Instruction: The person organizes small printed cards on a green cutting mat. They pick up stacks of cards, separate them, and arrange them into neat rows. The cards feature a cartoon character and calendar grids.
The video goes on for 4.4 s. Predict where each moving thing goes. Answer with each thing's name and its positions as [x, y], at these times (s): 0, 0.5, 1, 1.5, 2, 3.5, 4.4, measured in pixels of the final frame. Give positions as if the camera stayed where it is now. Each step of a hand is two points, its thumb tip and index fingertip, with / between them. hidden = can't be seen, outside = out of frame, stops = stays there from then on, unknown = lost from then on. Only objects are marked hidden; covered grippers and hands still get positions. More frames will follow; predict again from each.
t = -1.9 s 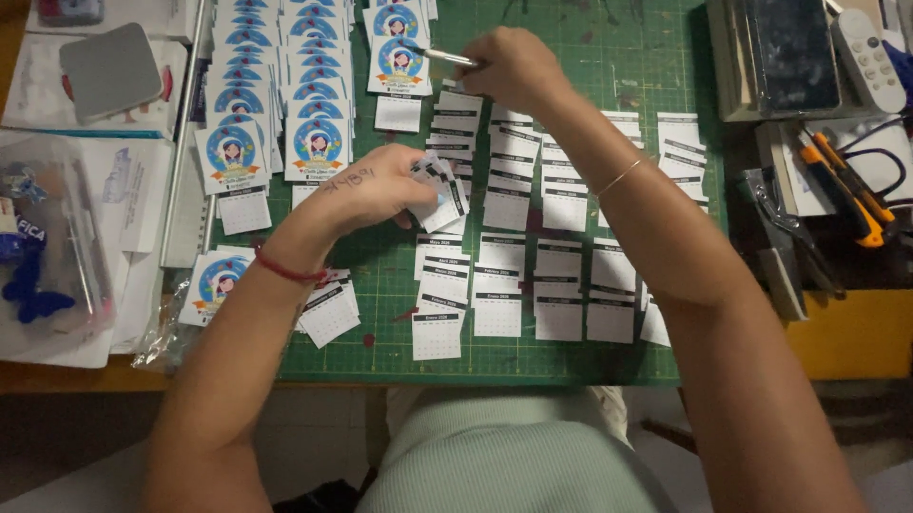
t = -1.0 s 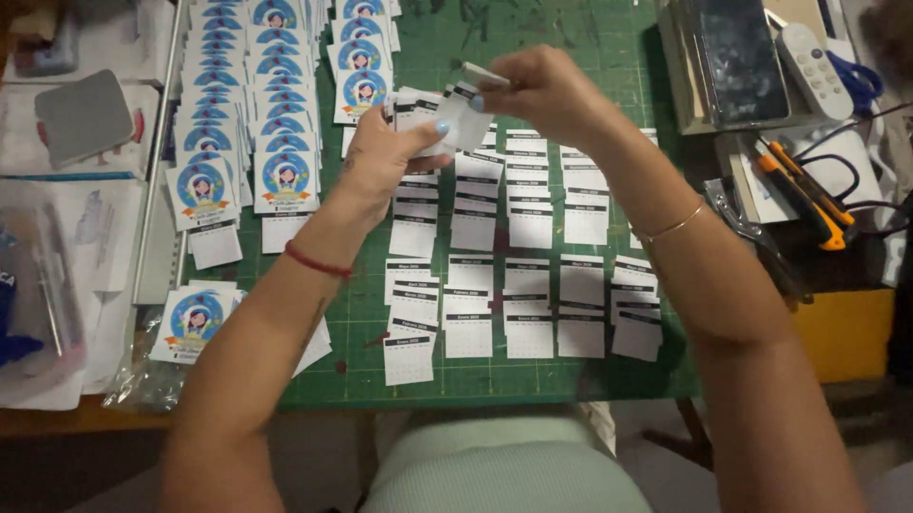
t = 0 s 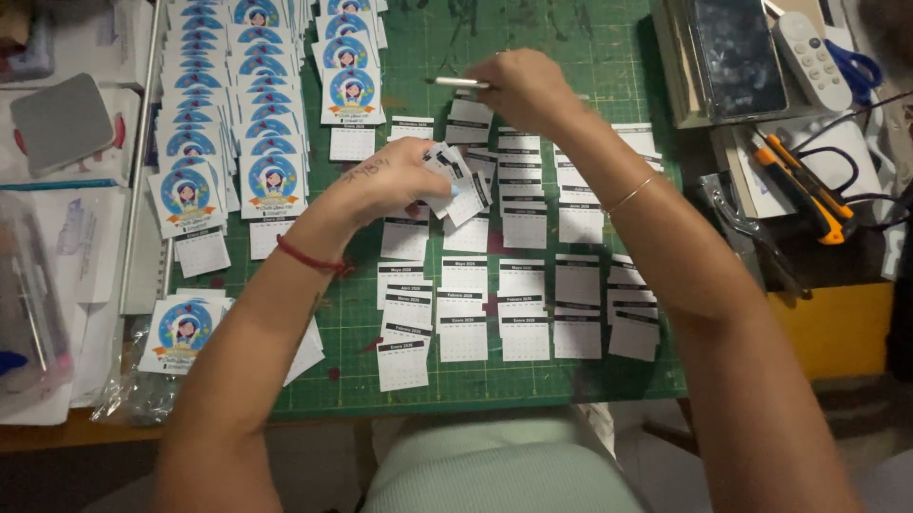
stack of calendar cards: [456, 182] [454, 152] [467, 134] [509, 187] [508, 186] [538, 119] [564, 186]
silver craft knife: [462, 83] [494, 60] [548, 49] [551, 65] [520, 90] [626, 48] [576, 82]
small calendar card: hidden hidden [515, 94] [525, 107] [517, 117] hidden [531, 114]
small calendar card: hidden hidden hidden hidden hidden [588, 89] [573, 113]
left hand: [450, 194]/[452, 188] [455, 165]/[460, 149] [482, 155]/[492, 137] [505, 194]/[518, 194] [506, 196]/[526, 178] [568, 124]/[529, 103] [557, 193]/[555, 176]
right hand: [479, 90]/[478, 99] [486, 78]/[480, 78] [547, 71]/[542, 72] [551, 88]/[546, 84] [526, 101]/[526, 101] [619, 71]/[609, 65] [594, 88]/[588, 87]

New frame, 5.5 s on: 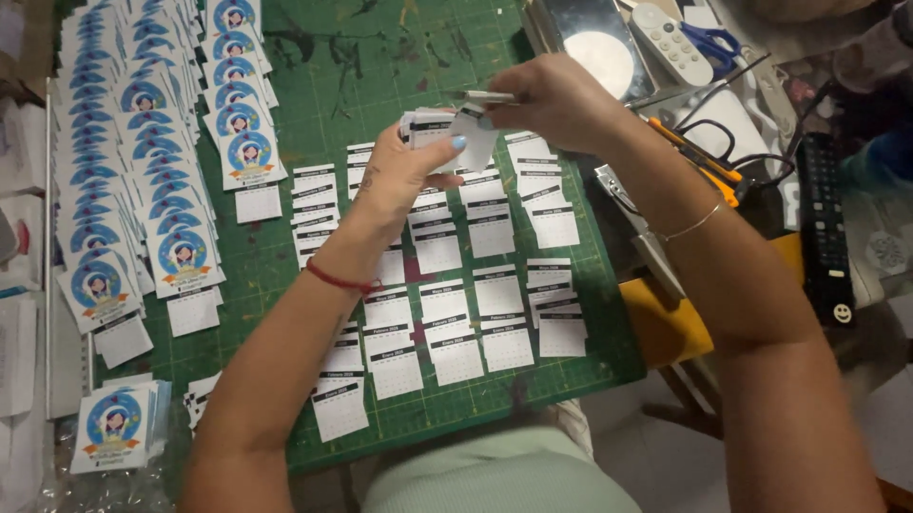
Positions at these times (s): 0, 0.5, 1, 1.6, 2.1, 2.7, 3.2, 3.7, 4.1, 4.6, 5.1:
stack of calendar cards: [432, 138] [451, 152] [509, 204] [506, 203] [470, 161] [431, 172] [442, 174] [441, 174] [450, 175] [449, 169] [295, 249]
silver craft knife: [488, 97] [520, 55] [497, 80] [491, 119] [554, 87] [573, 153] [561, 155] [563, 152] [564, 139] [549, 148] [370, 209]
small calendar card: [475, 137] [509, 93] [517, 107] [519, 131] stops
left hand: [466, 139]/[457, 125] [464, 162]/[468, 145] [512, 212]/[521, 173] [511, 211]/[508, 169] [481, 169]/[483, 145] [443, 173]/[408, 157] [450, 175]/[397, 160] [449, 173]/[405, 156] [458, 173]/[401, 161] [464, 170]/[462, 147] [321, 250]/[326, 220]
right hand: [490, 119]/[494, 117] [525, 71]/[518, 62] [535, 73]/[519, 75] [522, 105]/[514, 107] [546, 105]/[548, 109] [600, 146]/[597, 153] [583, 152]/[580, 143] [584, 150]/[581, 141] [592, 135]/[589, 132] [542, 158]/[529, 141] [368, 222]/[376, 210]

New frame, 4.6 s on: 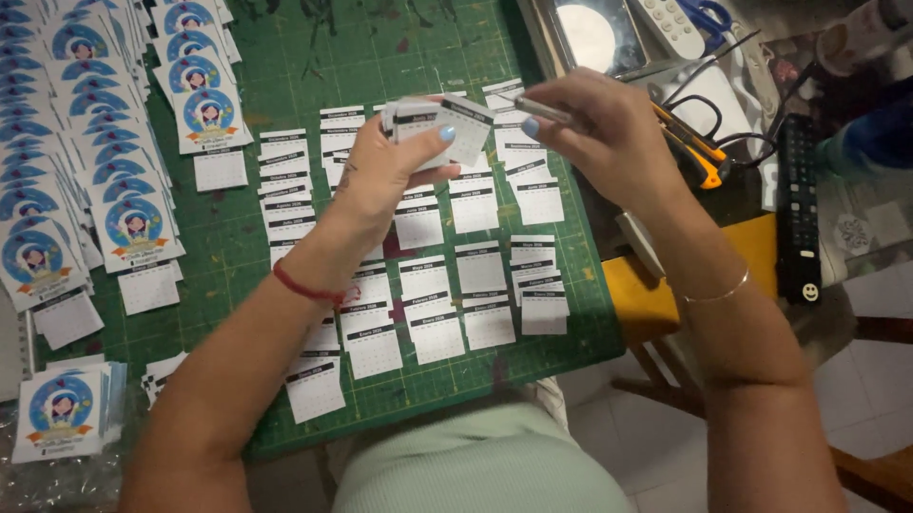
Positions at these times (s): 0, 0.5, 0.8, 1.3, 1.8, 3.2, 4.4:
stack of calendar cards: [437, 131] [267, 213] outside outside [94, 433] [163, 442] [5, 479]
silver craft knife: [544, 111] [352, 170] [233, 294] [185, 375] [124, 433] [208, 482] [179, 392]
small calendar card: hidden [336, 213] [207, 335] [178, 394] hidden [184, 384] hidden
small calendar card: hidden hidden hidden hidden hidden [205, 450] [171, 399]
left hand: [454, 132]/[451, 109] [298, 214]/[302, 181] outside outside [166, 427]/[122, 387] [188, 438]/[176, 399] [43, 452]/[8, 435]
right hand: [536, 122]/[523, 104] [349, 185]/[358, 172] [234, 313]/[228, 305] [204, 373]/[182, 343] [142, 439]/[110, 410] [228, 395]/[206, 402] [203, 389]/[180, 370]

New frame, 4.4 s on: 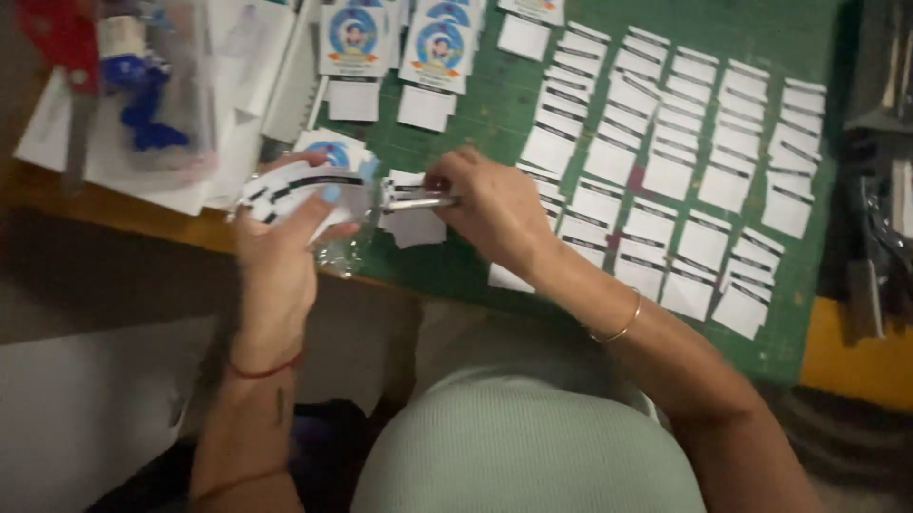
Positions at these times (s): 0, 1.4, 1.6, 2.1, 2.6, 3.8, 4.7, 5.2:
stack of calendar cards: [302, 192] [349, 202] [332, 196] [390, 203] [437, 215] [453, 240] [406, 219] [335, 211]
silver craft knife: [422, 202] [461, 170] [443, 186] [455, 189] [493, 218] [790, 216] [532, 223] [495, 164]
small calendar card: hidden hidden hidden hidden hidden [708, 218] [492, 231] [465, 187]
left hand: [337, 187]/[316, 159] [370, 204]/[360, 166] [352, 200]/[343, 161] [427, 208]/[422, 174] [481, 236]/[480, 195] [470, 242]/[472, 220] [430, 227]/[425, 196] [365, 210]/[359, 171]
right hand: [440, 210]/[434, 184] [461, 195]/[457, 194] [453, 200]/[454, 198] [457, 196]/[453, 171] [519, 211]/[508, 201] [755, 216]/[744, 219] [525, 227]/[516, 213] [493, 186]/[469, 152]

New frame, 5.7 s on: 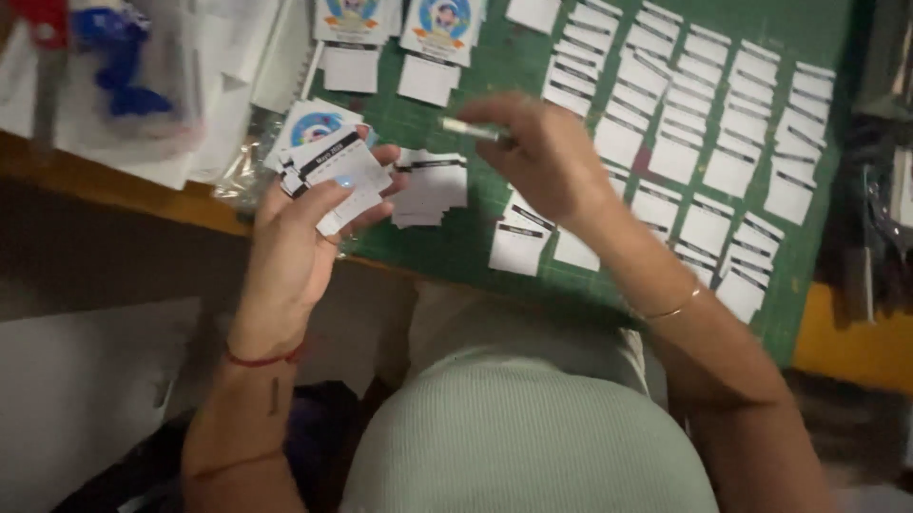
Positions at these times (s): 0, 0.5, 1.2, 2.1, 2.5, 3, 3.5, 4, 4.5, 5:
stack of calendar cards: [337, 177] [462, 180] [498, 173] [494, 295] [478, 305] [487, 290] [493, 297] [444, 239] [392, 185] [362, 180]
silver craft knife: [474, 130] [513, 177] [616, 147] [607, 138] [608, 127] [608, 126] [684, 120] [847, 139] [633, 148] [429, 171]
small calendar card: hidden hidden [586, 164] [575, 158] [581, 144] [578, 145] [639, 134] [775, 157] [579, 168] [418, 198]
left hand: [351, 184]/[362, 140] [502, 197]/[505, 164] [524, 187]/[525, 156] [502, 305]/[511, 316] [471, 306]/[491, 320] [487, 292]/[500, 304] [494, 295]/[509, 313] [454, 254]/[477, 246] [414, 196]/[419, 168] [399, 192]/[395, 144]
right hand: [477, 145]/[454, 121] [534, 176]/[534, 149] [630, 148]/[602, 128] [610, 149]/[602, 129] [620, 141]/[611, 120] [612, 140]/[610, 122] [678, 133]/[677, 113] [809, 151]/[821, 146] [607, 154]/[611, 144] [440, 185]/[424, 157]

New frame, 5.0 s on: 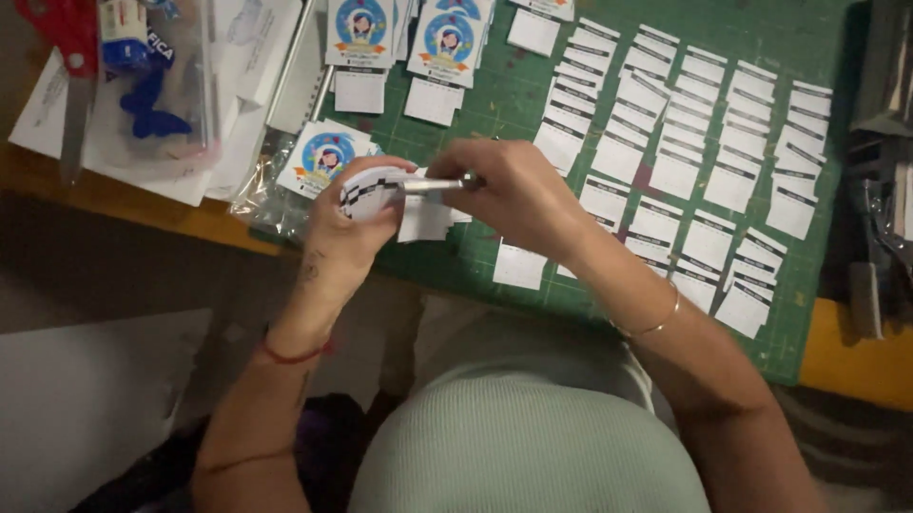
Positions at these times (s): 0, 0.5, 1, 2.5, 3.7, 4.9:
stack of calendar cards: [371, 194] [353, 190] [355, 192] [343, 189] [334, 192] [359, 197]
silver craft knife: [435, 185] [449, 147] [456, 159] [491, 152] [426, 159] [445, 151]
small calendar card: [425, 211] [432, 192] [450, 198] [459, 195] hidden hidden
left hand: [407, 205]/[403, 159] [387, 185]/[380, 151] [393, 197]/[386, 154] [383, 195]/[375, 150] [349, 182]/[349, 151] [382, 217]/[383, 181]
right hand: [446, 198]/[431, 172] [452, 178]/[444, 180] [464, 181]/[456, 187] [487, 180]/[478, 178] [449, 175]/[461, 184] [437, 176]/[430, 145]

